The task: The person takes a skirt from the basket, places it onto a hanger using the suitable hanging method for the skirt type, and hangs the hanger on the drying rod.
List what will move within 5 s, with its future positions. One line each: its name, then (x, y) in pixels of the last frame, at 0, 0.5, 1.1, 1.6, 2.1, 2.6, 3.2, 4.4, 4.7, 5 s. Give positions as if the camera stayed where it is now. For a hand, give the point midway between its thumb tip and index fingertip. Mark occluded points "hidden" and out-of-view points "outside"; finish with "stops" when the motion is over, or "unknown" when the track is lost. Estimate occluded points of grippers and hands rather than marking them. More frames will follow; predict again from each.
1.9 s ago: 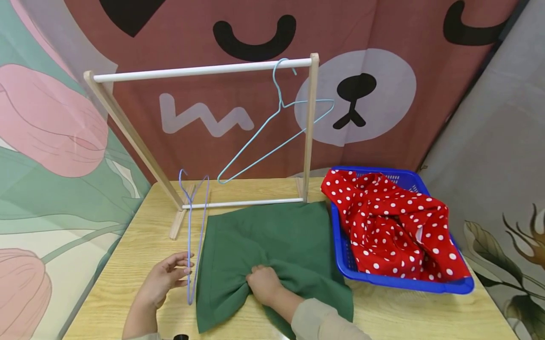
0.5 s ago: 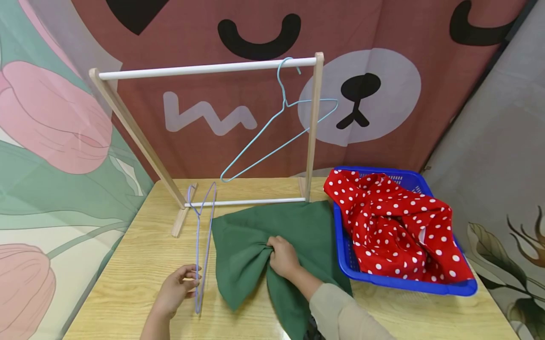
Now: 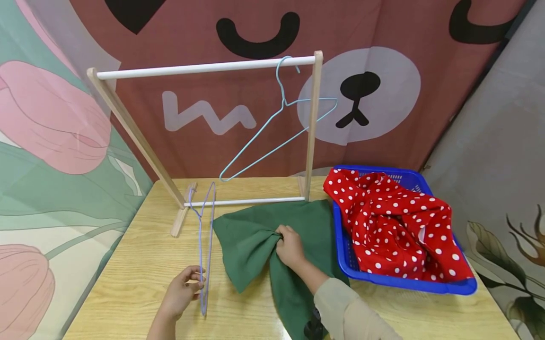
purple wire hanger: (204, 243) (207, 244) (210, 246) (212, 248) (212, 251) (212, 249) stops
left hand: (205, 278) (212, 281) (216, 285) (218, 288) (218, 294) (218, 289) (216, 289) (210, 292) stops
right hand: (281, 238) (286, 227) (284, 230) (285, 227) (289, 223) (273, 242) (257, 257) (238, 274) (241, 271) (244, 263)

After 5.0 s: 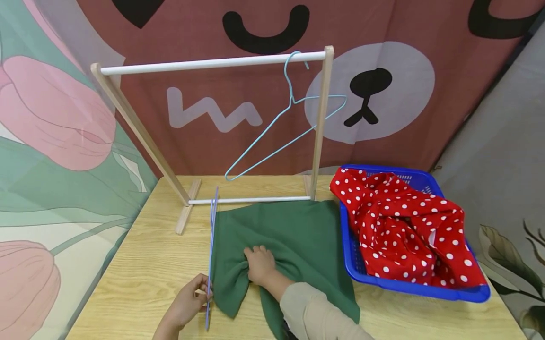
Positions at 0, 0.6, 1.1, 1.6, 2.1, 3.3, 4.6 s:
purple wire hanger: (212, 249) (212, 248) (213, 248) (223, 249) (229, 250) (241, 251) (245, 255)
left hand: (214, 291) (214, 290) (218, 289) (227, 290) (233, 292) (242, 291) (227, 282)
right hand: (249, 263) (256, 257) (265, 236) (259, 243) (253, 249) (249, 246) (248, 234)

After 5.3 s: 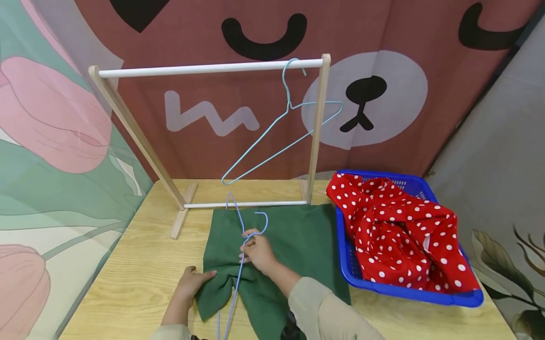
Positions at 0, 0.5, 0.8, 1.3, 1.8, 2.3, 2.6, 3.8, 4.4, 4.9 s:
green skirt: (278, 259) (277, 259) (277, 262) (265, 270) (263, 271) (262, 270) (262, 269) (254, 270) (249, 272) (249, 272)
purple wire hanger: (242, 260) (243, 260) (246, 261) (251, 262) (256, 261) (258, 259) (260, 259) (263, 259) stops
left hand: (207, 270) (207, 269) (210, 264) (210, 250) (209, 242) (205, 237) (201, 236) (182, 256) (193, 275) (236, 284)
right hand: (243, 242) (245, 242) (246, 241) (249, 242) (254, 240) (259, 240) (260, 239) (267, 237) (266, 236) (264, 233)

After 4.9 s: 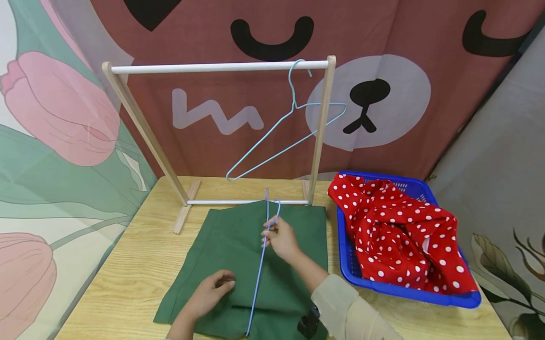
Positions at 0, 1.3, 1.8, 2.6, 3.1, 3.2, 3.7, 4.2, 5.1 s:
green skirt: (250, 268) (252, 264) (256, 264) (254, 260) (248, 256) (245, 255) (243, 252) (235, 250) (223, 243)
purple wire hanger: (263, 251) (259, 245) (255, 245) (234, 231) (224, 226) (221, 225) (218, 218) (207, 203) (192, 188)
left hand: (237, 279) (256, 287) (253, 287) (235, 281) (225, 275) (223, 273) (218, 263) (209, 247) (195, 229)
right hand: (266, 230) (262, 221) (262, 220) (300, 232) (335, 238) (342, 240) (374, 252) (375, 257) (387, 259)

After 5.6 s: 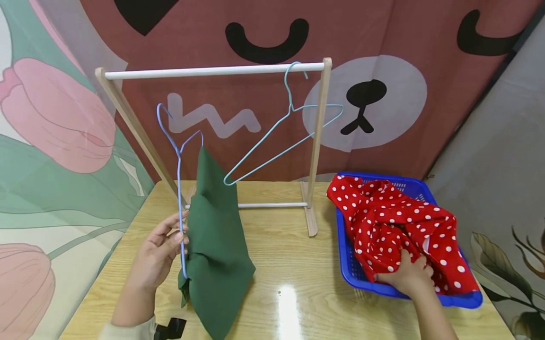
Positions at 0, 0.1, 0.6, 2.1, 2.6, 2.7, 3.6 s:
green skirt: (215, 242) (213, 240) (204, 238) (189, 216) (189, 214) (189, 214) (191, 206)
purple wire hanger: (179, 179) (177, 177) (166, 170) (141, 144) (141, 142) (140, 142) (140, 132)
red polka-dot skirt: (401, 234) (401, 234) (400, 234) (401, 230) (402, 227) (402, 227) (400, 217)
left hand: (186, 224) (184, 220) (173, 212) (156, 180) (156, 176) (155, 175) (156, 163)
right hand: (393, 264) (392, 265) (392, 270) (405, 260) (418, 253) (420, 248) (440, 235)

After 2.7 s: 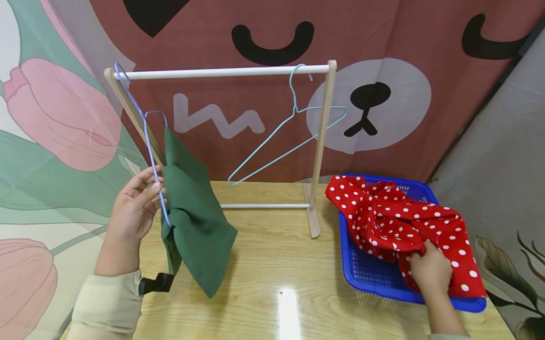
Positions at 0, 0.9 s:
left hand: (162, 174) (162, 162)
right hand: (423, 250) (444, 238)

